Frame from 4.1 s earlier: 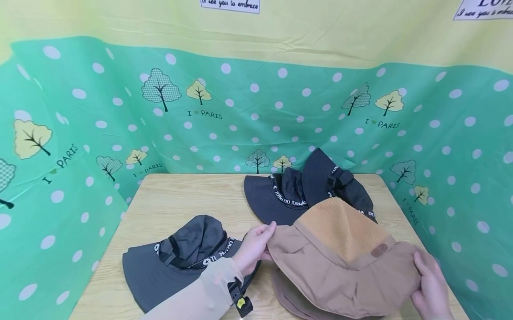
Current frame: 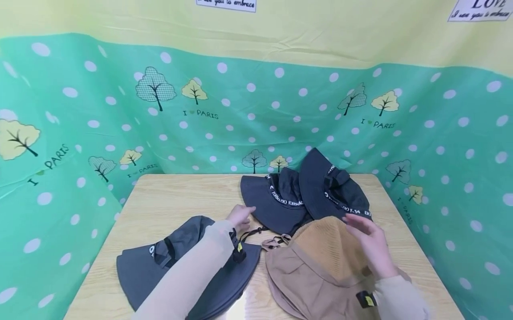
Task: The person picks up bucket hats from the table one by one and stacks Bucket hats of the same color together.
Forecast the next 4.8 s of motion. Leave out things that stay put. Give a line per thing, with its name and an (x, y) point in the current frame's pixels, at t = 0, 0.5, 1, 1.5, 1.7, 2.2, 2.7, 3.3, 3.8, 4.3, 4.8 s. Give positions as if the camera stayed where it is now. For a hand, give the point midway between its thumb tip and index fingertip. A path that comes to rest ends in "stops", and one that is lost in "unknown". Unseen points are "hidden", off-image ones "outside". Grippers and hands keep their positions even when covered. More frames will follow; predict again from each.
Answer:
black bucket hat with lettered band: (278, 199) (278, 199) (278, 195) (278, 184) (270, 177) (255, 173) (254, 176) (253, 195) (253, 198) (253, 200) (253, 202)
left hand: (248, 208) (247, 205) (253, 199) (255, 187) (245, 181) (225, 182) (215, 186) (212, 210) (213, 214) (213, 212) (212, 209)
right hand: (346, 220) (311, 210) (302, 215) (301, 219) (300, 219) (298, 206) (296, 201) (295, 204) (293, 209) (293, 212) (294, 214)

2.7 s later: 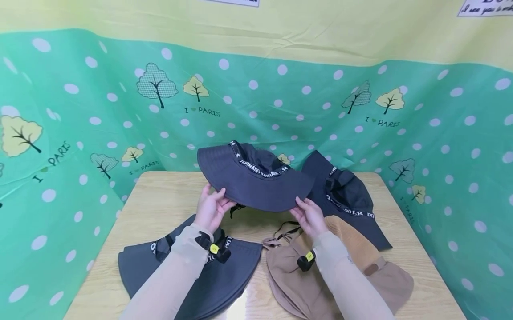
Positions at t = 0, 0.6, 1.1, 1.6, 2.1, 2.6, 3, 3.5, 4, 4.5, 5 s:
black bucket hat with lettered band: (256, 175) (255, 193) (255, 196) (255, 199) (254, 201) (256, 202) stops
black bucket hat with lettered band: (344, 194) (344, 194) (344, 194) (344, 194) (344, 194) (344, 194) (344, 194) (344, 194) (344, 198) (349, 197) (359, 188)
left hand: (217, 184) (214, 208) (214, 212) (214, 210) (214, 207) (225, 200) (238, 202) (239, 204) (241, 208) (268, 216) (285, 217)
right hand: (298, 200) (297, 203) (295, 208) (295, 211) (295, 213) (312, 202) (345, 203) (387, 231) (381, 240) (384, 223) (399, 206)

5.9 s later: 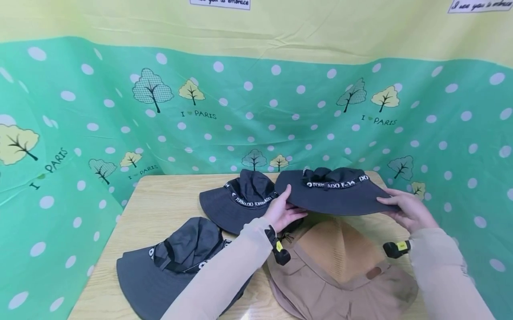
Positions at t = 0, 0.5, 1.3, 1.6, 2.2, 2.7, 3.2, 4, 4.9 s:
black bucket hat with lettered band: (335, 190) (324, 192) (291, 177) (277, 177) (258, 185) (256, 195) (256, 197) (256, 199) (261, 203)
left hand: (288, 190) (275, 181) (243, 172) (223, 168) (200, 184) (198, 197) (199, 202) (198, 201) (207, 204)

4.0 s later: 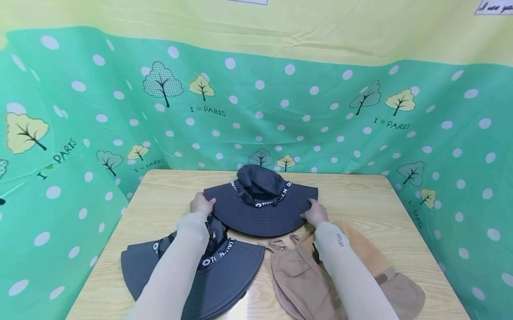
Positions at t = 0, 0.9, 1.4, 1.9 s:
right hand: (304, 208) (310, 220) (311, 219) (312, 216)

